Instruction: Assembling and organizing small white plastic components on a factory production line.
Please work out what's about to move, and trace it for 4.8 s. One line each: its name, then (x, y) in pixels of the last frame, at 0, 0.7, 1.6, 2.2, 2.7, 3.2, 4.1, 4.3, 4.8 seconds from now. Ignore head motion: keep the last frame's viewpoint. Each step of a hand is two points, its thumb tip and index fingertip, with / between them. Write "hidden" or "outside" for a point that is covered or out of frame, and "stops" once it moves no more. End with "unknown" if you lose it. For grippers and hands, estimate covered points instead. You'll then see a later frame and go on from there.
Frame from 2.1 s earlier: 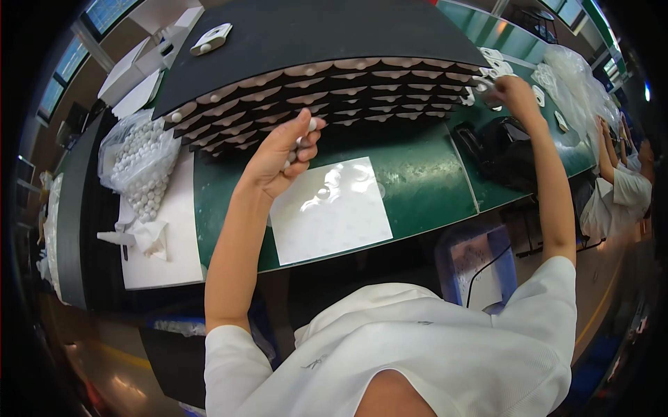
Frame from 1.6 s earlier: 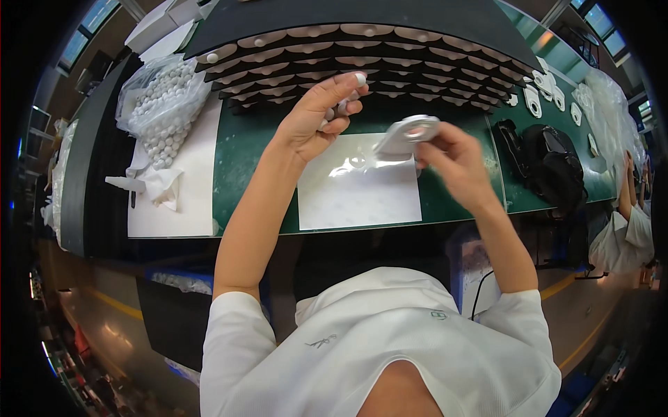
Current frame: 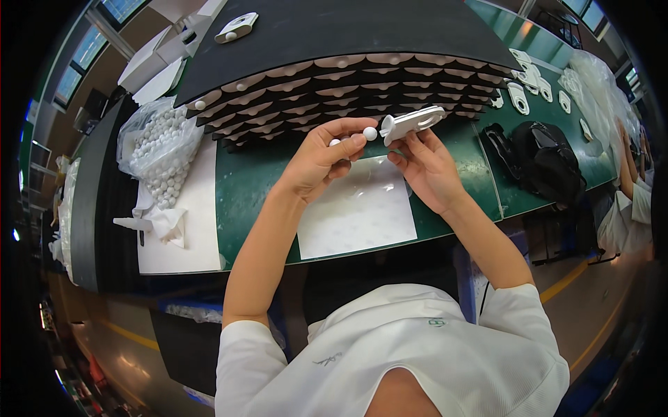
white plastic housing with round hole: (413, 123) (407, 127) (258, 17) (248, 22) stops
white plastic housing with round hole: hidden hidden hidden (518, 98) (522, 103) (529, 112) (360, 172) (360, 177) (405, 130)
handful of small white balls: (350, 139) (347, 144) (344, 148) (332, 143) (332, 143) (330, 147) (320, 146) (321, 145) (331, 147)
left hand: (366, 138)/(372, 126) (373, 148)/(373, 134) (356, 133)/(362, 117) (335, 107)/(356, 120) (346, 121)/(353, 114) (345, 118)/(353, 109) (335, 109)/(343, 106) (331, 108)/(343, 105) (352, 124)/(358, 113)
right hand: (413, 132)/(401, 123) (408, 135)/(398, 126) (268, 7)/(277, 5) (493, 16)/(498, 14) (495, 87)/(505, 76) (520, 118)/(524, 110) (372, 175)/(370, 167) (372, 178)/(369, 171) (404, 138)/(396, 128)

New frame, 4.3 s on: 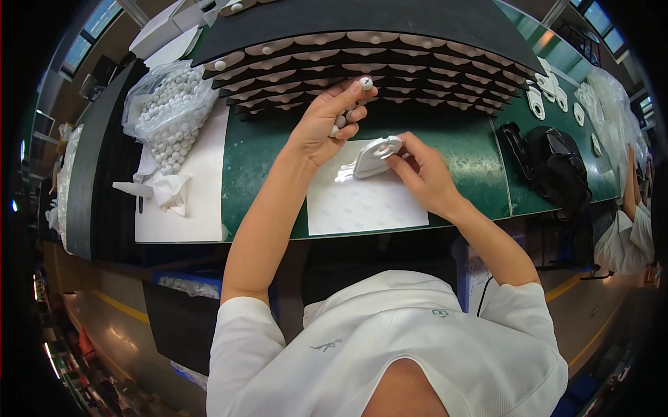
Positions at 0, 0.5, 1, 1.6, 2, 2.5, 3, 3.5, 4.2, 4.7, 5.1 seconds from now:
white plastic housing with round hole: (377, 156) (429, 115) (434, 113) (380, 15) outside outside stops
white plastic housing with round hole: hidden hidden hidden hidden hidden hidden (534, 94) (584, 105) (394, 142) (378, 146) (375, 156)
handful of small white balls: (340, 120) (351, 123) (362, 119) (347, 110) (346, 125) (343, 129) (345, 119) (346, 127) stops
left hand: (356, 83)/(368, 83) (376, 102)/(382, 92) (395, 124)/(390, 118) (377, 93)/(376, 101) (360, 97)/(369, 96) (363, 100)/(368, 97) (352, 82)/(368, 96) (370, 101)/(372, 92) (365, 91)/(371, 88) stops
right hand: (389, 160)/(387, 152) (426, 123)/(419, 112) (433, 118)/(421, 108) (408, 33)/(403, 10) outside outside (525, 103)/(543, 105) (581, 101)/(579, 98) (401, 151)/(397, 141) (393, 154)/(387, 148) (391, 158)/(387, 150)

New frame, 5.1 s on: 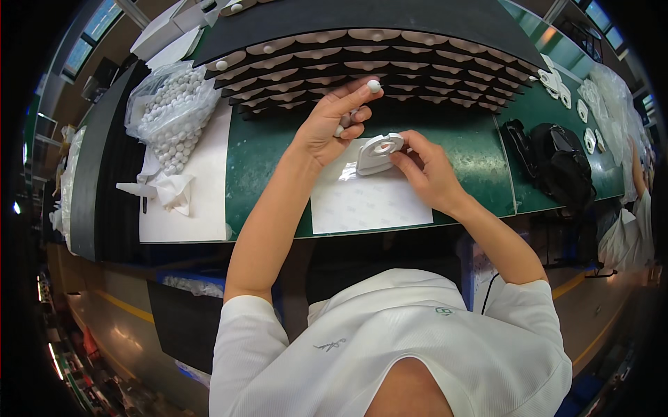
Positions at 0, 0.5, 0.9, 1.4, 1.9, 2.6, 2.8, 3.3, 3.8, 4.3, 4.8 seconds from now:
white plastic housing with round hole: (379, 154) (374, 162) (439, 108) (435, 110) (435, 104) outside stops
handful of small white balls: (345, 122) (345, 123) (367, 112) (369, 116) (367, 117) (358, 130) (356, 134) (357, 132) (357, 131) (345, 130) (331, 114)
left hand: (366, 88)/(374, 84) (365, 91)/(374, 82) (389, 110)/(393, 98) (397, 123)/(400, 107) (401, 129)/(400, 116) (383, 111)/(388, 98) (377, 118)/(387, 99) (373, 94)/(381, 106) (377, 98)/(380, 108) (363, 92)/(367, 105) (327, 91)/(344, 114)
right hand: (394, 155)/(390, 148) (392, 162)/(388, 151) (440, 116)/(430, 107) (436, 117)/(425, 107) (435, 113)/(432, 98) outside outside (283, 30)/(276, 11) (226, 73)/(230, 42) (271, 25)/(280, 3) (525, 37)/(543, 24)

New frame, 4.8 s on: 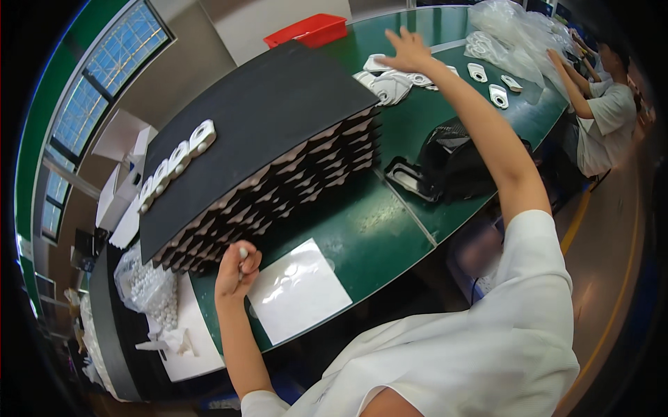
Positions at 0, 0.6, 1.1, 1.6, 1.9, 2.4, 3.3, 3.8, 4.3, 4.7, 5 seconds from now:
white plastic housing with round hole: hidden hidden hidden hidden hidden hidden (402, 128) (391, 205) (331, 234) (281, 273) (283, 274)
handful of small white balls: (242, 257) (234, 270) (234, 272) (234, 270) (233, 268) (236, 263) (247, 253) (245, 253) (245, 257) stops
white plastic housing with round hole: (477, 72) (477, 72) (476, 73) (440, 71) (415, 75) hidden hidden hidden hidden hidden hidden
white plastic housing with round hole: (499, 96) (499, 96) (499, 96) (466, 100) (458, 109) hidden hidden hidden hidden hidden hidden
left hand: (230, 242)/(251, 252) (224, 270)/(242, 273) (220, 271)/(238, 278) (224, 268)/(241, 274) (224, 270)/(240, 272) (231, 265)/(245, 254) (245, 240)/(252, 229) (243, 236)/(250, 229) (246, 239)/(249, 224) (239, 231)/(249, 220) (242, 232)/(247, 216)
right hand: (372, 61)/(383, 30) (353, 86)/(366, 65) (466, 63)/(485, 55) (430, 72)/(438, 63) (403, 65)/(409, 56) (389, 59)/(402, 64) (416, 125)/(401, 111) (409, 198)/(407, 188) (351, 233)/(345, 222) (300, 265)/(296, 259) (302, 264)/(299, 259)

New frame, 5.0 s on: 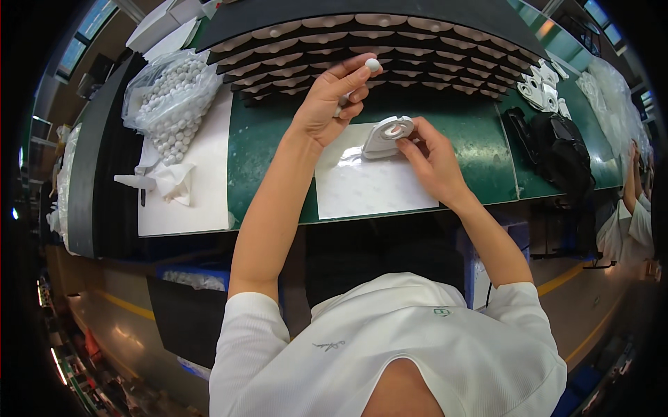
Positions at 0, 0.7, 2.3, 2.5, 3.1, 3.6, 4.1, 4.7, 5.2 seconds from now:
white plastic housing with round hole: (387, 138) (419, 116) (435, 99) (435, 98) outside outside stops
white plastic housing with round hole: hidden hidden hidden hidden hidden (530, 93) (533, 93) (431, 122) (385, 139)
handful of small white balls: (343, 102) (347, 109) (377, 112) (375, 112) (347, 113) (352, 110) (350, 110) stops
left hand: (364, 69)/(372, 59) (372, 76)/(381, 63) (409, 134)/(403, 114) (407, 139)/(405, 115) (372, 90)/(377, 75) (361, 69)/(373, 81) (367, 72)/(380, 73) (370, 74)/(373, 72) (370, 72)/(379, 70)
right hand: (401, 141)/(399, 135) (418, 121)/(413, 110) (437, 110)/(426, 98) (435, 109)/(428, 93) outside (521, 14)/(520, 5) (541, 101)/(539, 84) (444, 131)/(441, 118) (399, 144)/(398, 135)

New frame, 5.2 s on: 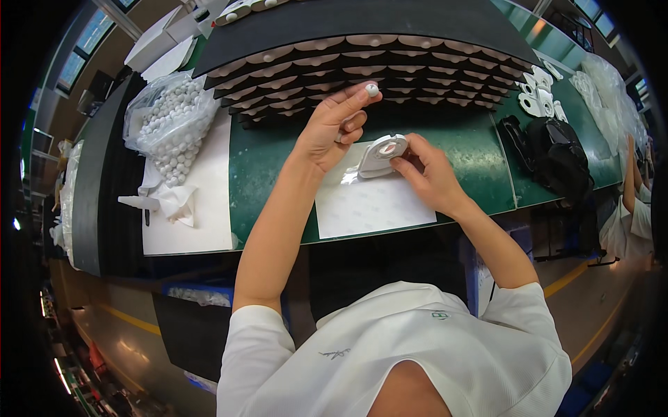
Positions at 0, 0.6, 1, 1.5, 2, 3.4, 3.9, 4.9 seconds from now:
white plastic housing with round hole: (382, 156) (383, 157) (437, 119) (432, 121) (424, 107) outside outside hidden
white plastic housing with round hole: hidden hidden hidden hidden hidden hidden (536, 81) (385, 149)
handful of small white balls: (342, 130) (344, 135) (366, 123) (373, 127) (366, 126) (353, 127) (352, 130) (345, 132)
left hand: (364, 92)/(373, 89) (369, 98)/(377, 86) (394, 126)/(394, 111) (401, 139)/(398, 124) (402, 133)/(399, 114) (364, 92)/(375, 109) (371, 98)/(377, 102) (367, 95)/(371, 90)
right hand: (396, 161)/(394, 153) (398, 161)/(395, 151) (437, 125)/(427, 116) (431, 128)/(422, 117) (435, 111)/(435, 90) (504, 86)/(496, 68) (533, 87)/(539, 82) (395, 155)/(393, 144)

